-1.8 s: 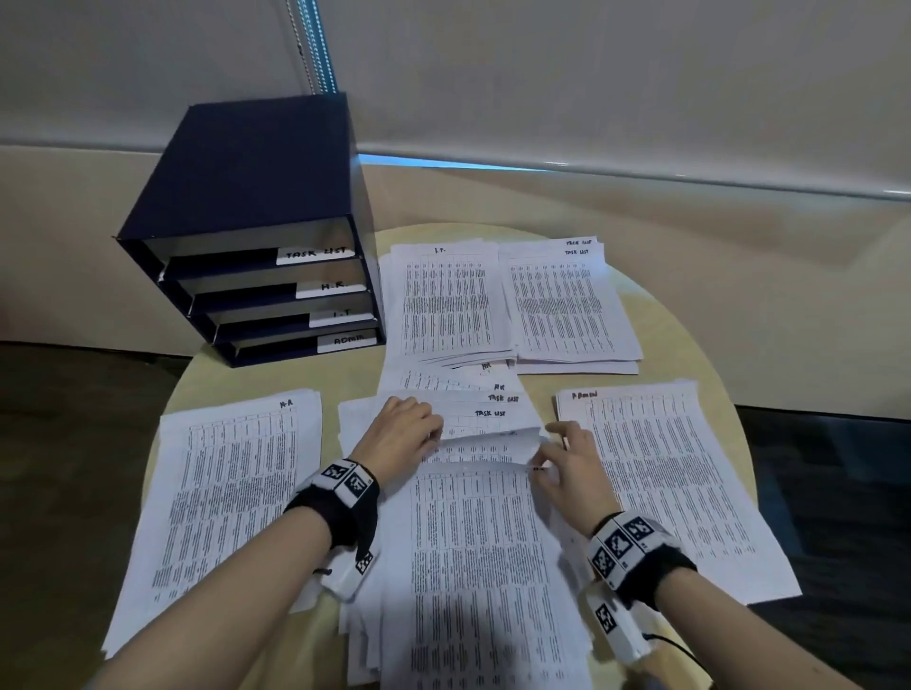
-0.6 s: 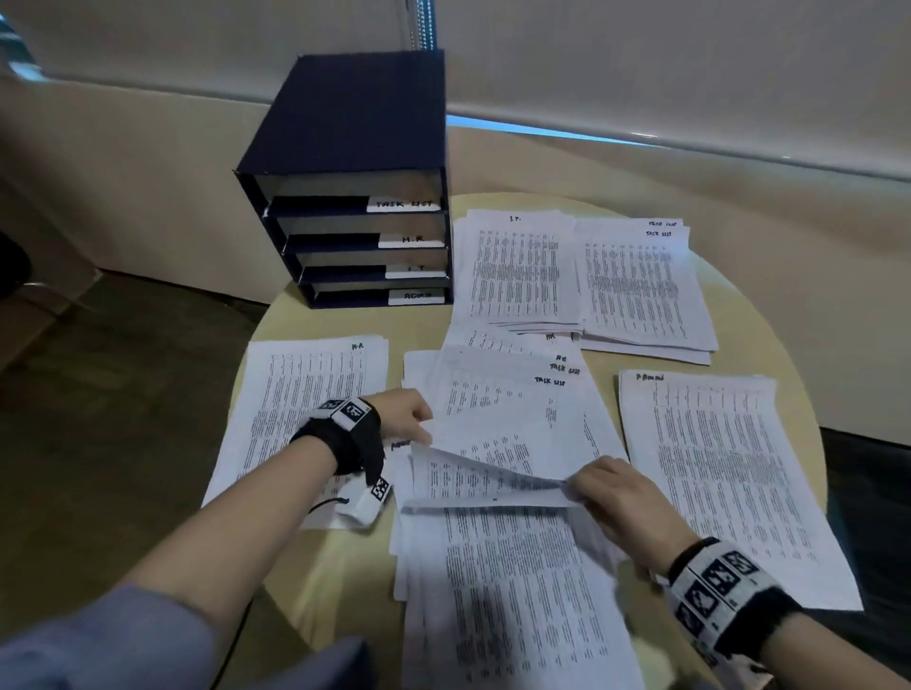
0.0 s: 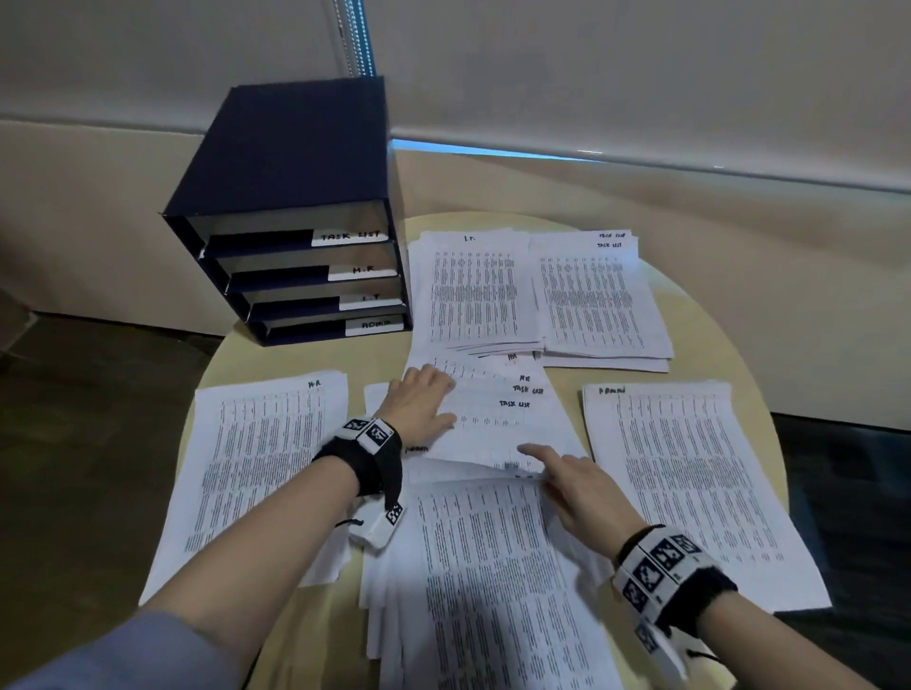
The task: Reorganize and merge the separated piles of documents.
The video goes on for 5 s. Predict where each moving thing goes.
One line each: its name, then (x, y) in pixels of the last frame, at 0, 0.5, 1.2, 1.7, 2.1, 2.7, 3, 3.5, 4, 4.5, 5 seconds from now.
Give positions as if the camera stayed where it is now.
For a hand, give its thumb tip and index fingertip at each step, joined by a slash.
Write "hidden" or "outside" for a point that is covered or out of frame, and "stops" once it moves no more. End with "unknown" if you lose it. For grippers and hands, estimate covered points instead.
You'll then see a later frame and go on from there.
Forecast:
printed sheets marked H.R.: (505, 583) (526, 542) (521, 544) (514, 560) (518, 564) (521, 577) (528, 576) (518, 571) (523, 573) (521, 567) (526, 560)
left hand: (453, 418)/(450, 389) (471, 395)/(478, 400) (453, 388)/(456, 380) (450, 409)/(453, 412) (439, 417)/(449, 421) (450, 444)/(470, 433) (444, 416)/(435, 377) (426, 447)/(445, 433) (444, 406)/(449, 403) (327, 227)/(326, 238) (413, 414)/(410, 412)
right hand: (545, 486)/(522, 456) (526, 431)/(516, 425) (519, 437)/(511, 431) (530, 466)/(520, 463) (528, 468)/(518, 464) (529, 476)/(524, 473) (525, 470)/(520, 469) (526, 475)/(521, 472) (529, 476)/(523, 471) (554, 446)/(541, 453) (563, 446)/(565, 453)

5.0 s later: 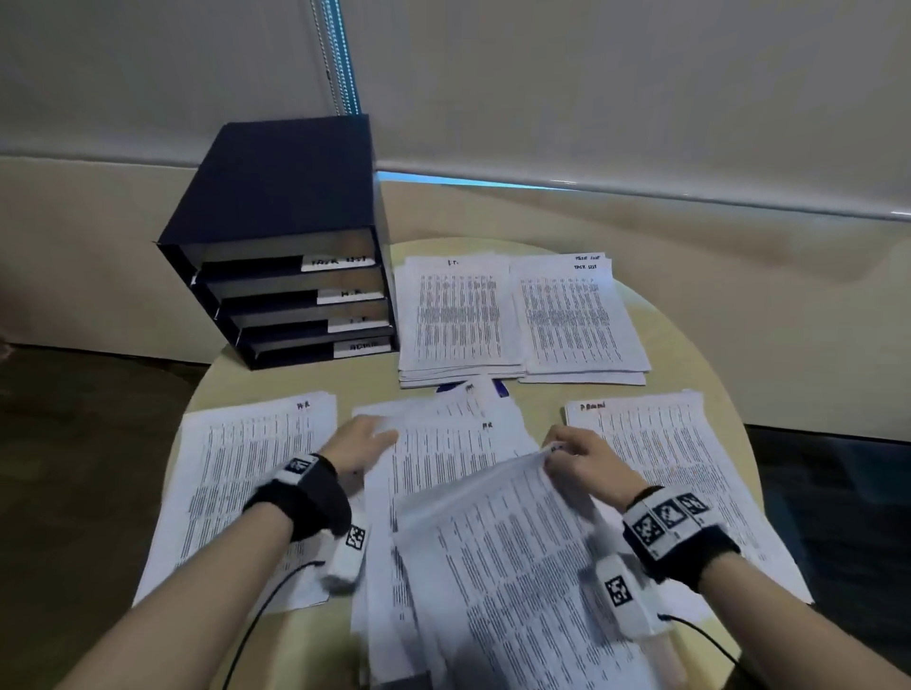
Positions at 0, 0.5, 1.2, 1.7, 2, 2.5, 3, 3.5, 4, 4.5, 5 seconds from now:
printed sheets marked H.R.: (515, 572) (497, 564) (497, 575) (494, 578) (500, 563) (509, 567) (505, 552) (506, 560) (504, 555) (507, 557) (510, 562)
left hand: (401, 431)/(399, 431) (379, 438)/(371, 445) (400, 470)/(407, 452) (415, 464)/(407, 473) (429, 462)/(403, 484) (435, 461)/(434, 464) (429, 428)/(425, 395) (443, 436)/(432, 443) (436, 416)/(444, 404) (435, 419)/(449, 421) (450, 434)/(448, 424)
right hand: (547, 457)/(549, 464) (537, 459)/(527, 439) (517, 466)/(512, 468) (513, 466)/(509, 459) (512, 454)/(506, 454) (530, 460)/(527, 448) (522, 447)/(521, 440) (524, 452)/(518, 448) (520, 439)/(513, 438) (506, 448)/(506, 436) (513, 444)/(514, 437)

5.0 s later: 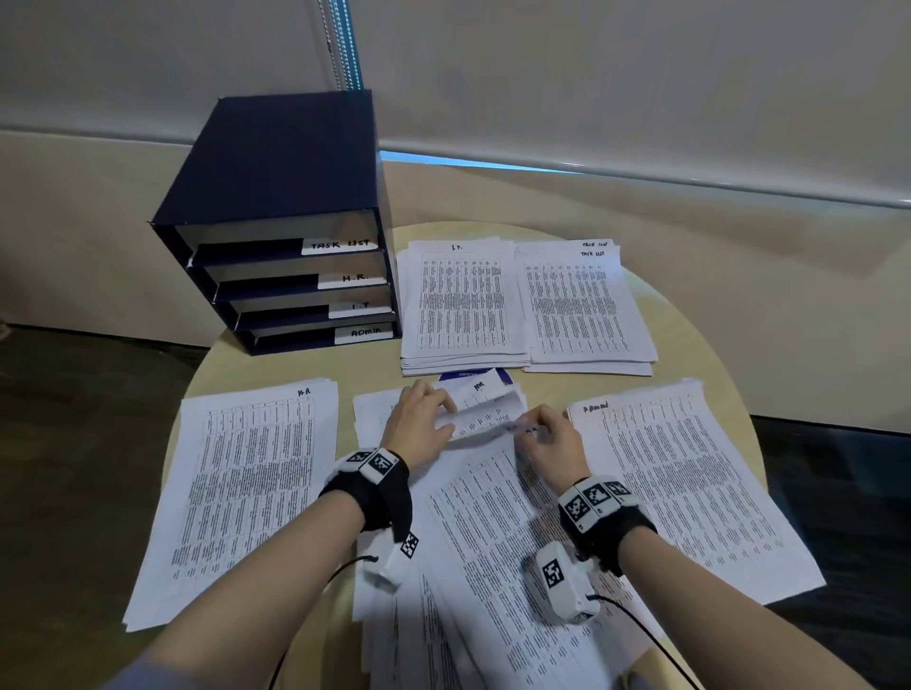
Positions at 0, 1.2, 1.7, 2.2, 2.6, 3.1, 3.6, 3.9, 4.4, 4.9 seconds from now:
printed sheets marked H.R.: (512, 552) (515, 555) (519, 545) (508, 537) (479, 408) (449, 377) (438, 338) (445, 320) (235, 439) (239, 482)
left hand: (453, 423)/(451, 413) (464, 405)/(466, 394) (451, 416)/(447, 418) (450, 399)/(434, 427) (399, 342)/(396, 321) (396, 367)/(371, 356) (406, 395)/(395, 385) (397, 378)/(383, 368) (179, 495)/(177, 476) (170, 536)/(171, 517)
right hand: (517, 434)/(519, 427) (520, 436)/(530, 393) (517, 439)/(509, 430) (525, 408)/(528, 414) (558, 330)/(595, 292) (509, 361)/(520, 353) (494, 401)/(492, 391) (502, 403)/(504, 384) (550, 424)/(543, 415) (527, 492)/(523, 475)

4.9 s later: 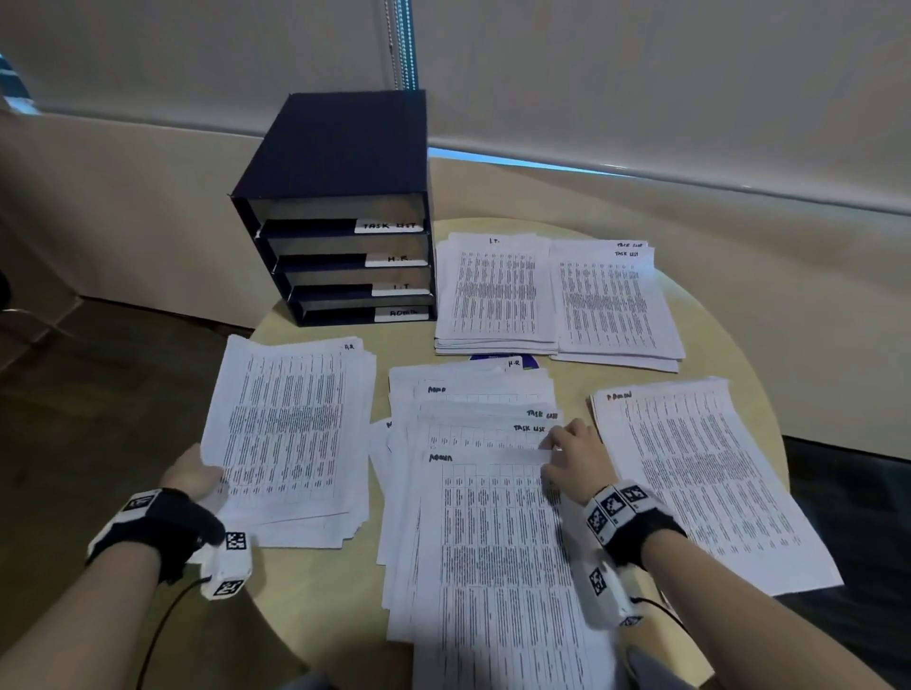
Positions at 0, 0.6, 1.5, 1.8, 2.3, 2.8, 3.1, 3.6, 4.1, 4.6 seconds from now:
printed sheets marked Admin: (505, 566) (510, 569) (512, 577) (506, 575) (505, 560) (500, 557) (498, 557) (541, 542) (495, 547) (481, 536)
left hand: (221, 476)/(222, 461) (396, 427)/(401, 410) (454, 452)/(441, 457) (440, 418)/(446, 407) (447, 397)/(444, 406) (439, 386)/(441, 374) (384, 256)/(395, 248) (381, 311)/(378, 301) (427, 398)/(424, 405) (440, 416)/(436, 419)
right hand: (547, 467)/(544, 451) (543, 452)/(551, 461) (541, 480)/(545, 474) (534, 463)/(534, 469) (512, 450)/(507, 442) (511, 453)/(508, 450) (519, 461)/(512, 460) (587, 423)/(584, 429) (531, 439)/(524, 436) (501, 431)/(499, 431)

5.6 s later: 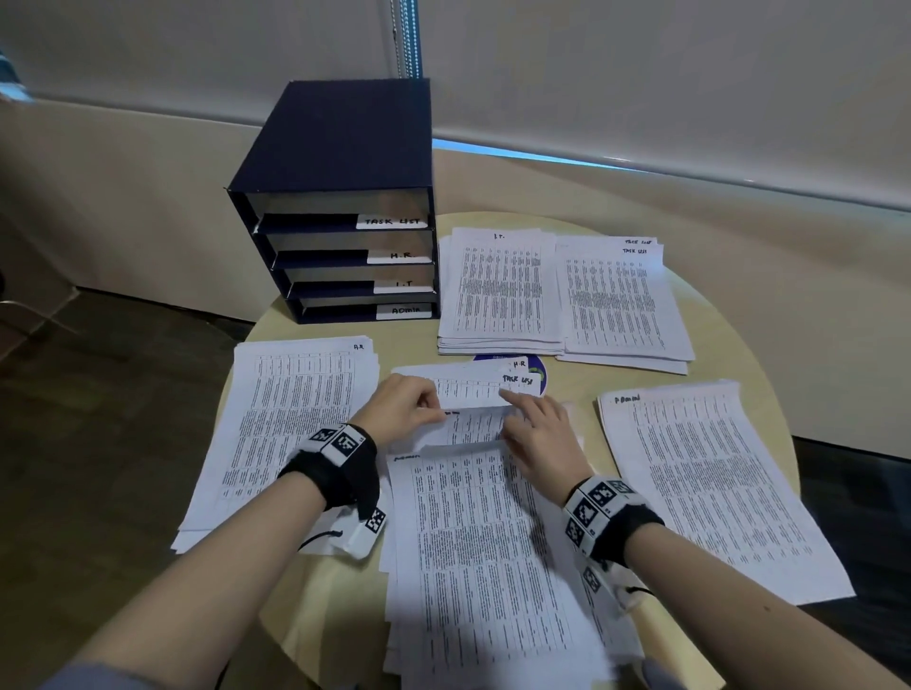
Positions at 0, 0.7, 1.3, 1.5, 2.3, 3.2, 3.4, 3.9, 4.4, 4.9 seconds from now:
printed sheets marked Admin: (484, 548) (497, 553) (505, 575) (514, 555) (499, 308) (651, 285) (691, 417) (717, 482) stops
printed sheets marked Task List: hidden hidden hidden hidden (497, 551) (497, 551) (497, 551) (499, 557) (494, 570) (513, 585)
left hand: (445, 416)/(434, 417) (448, 392)/(431, 410) (477, 457)/(458, 473) (463, 433)/(469, 453) (440, 316)/(416, 298) (476, 393)/(478, 376) (487, 480)/(492, 440) (479, 471)/(475, 465) (489, 425)/(489, 410) (475, 435)/(465, 456)
right hand: (505, 441)/(510, 442) (512, 451)/(515, 446) (529, 464)/(526, 463) (557, 451)/(555, 451) (551, 340)/(561, 324) (683, 340)/(682, 339) (745, 422)/(752, 437) (557, 453)/(558, 453) (543, 484)/(548, 480) (551, 494)/(558, 492)

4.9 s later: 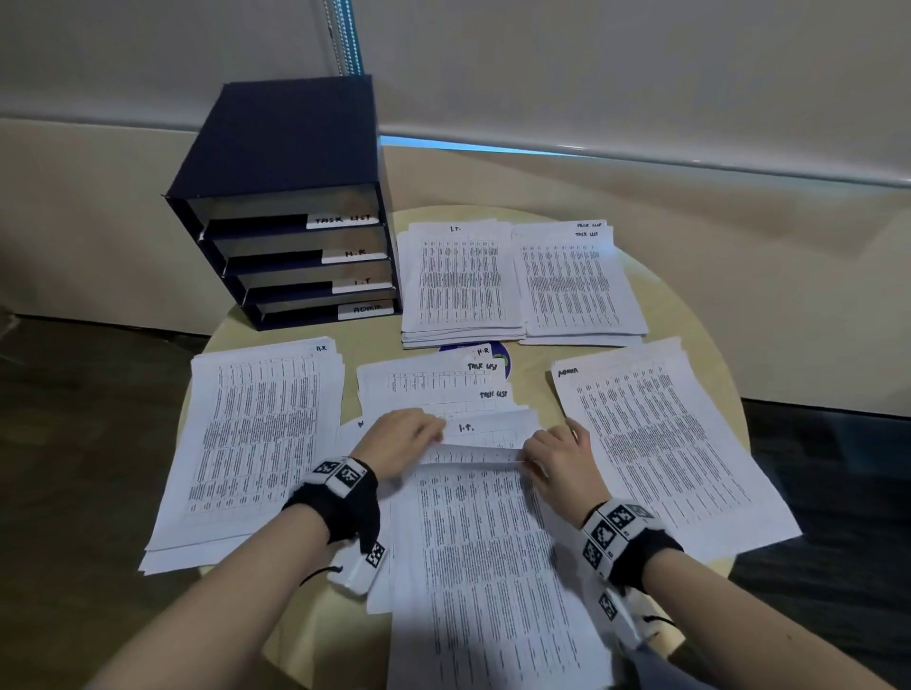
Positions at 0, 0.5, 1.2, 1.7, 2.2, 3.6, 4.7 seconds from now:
printed sheets marked Task List: (487, 562) (487, 556) (488, 528) (483, 537) (516, 526) (470, 325) (436, 302)
left hand: (443, 424)/(435, 446) (419, 405)/(429, 390) (429, 397)/(430, 394) (392, 316)/(394, 317) (339, 293)/(335, 291) (392, 271)/(375, 231) (409, 331)/(387, 326)
right hand: (521, 473)/(528, 470) (510, 458)/(517, 458) (493, 433)/(488, 435) (501, 454)/(503, 454) (576, 426)/(578, 427) (546, 323)/(546, 308) (487, 369)/(486, 352)

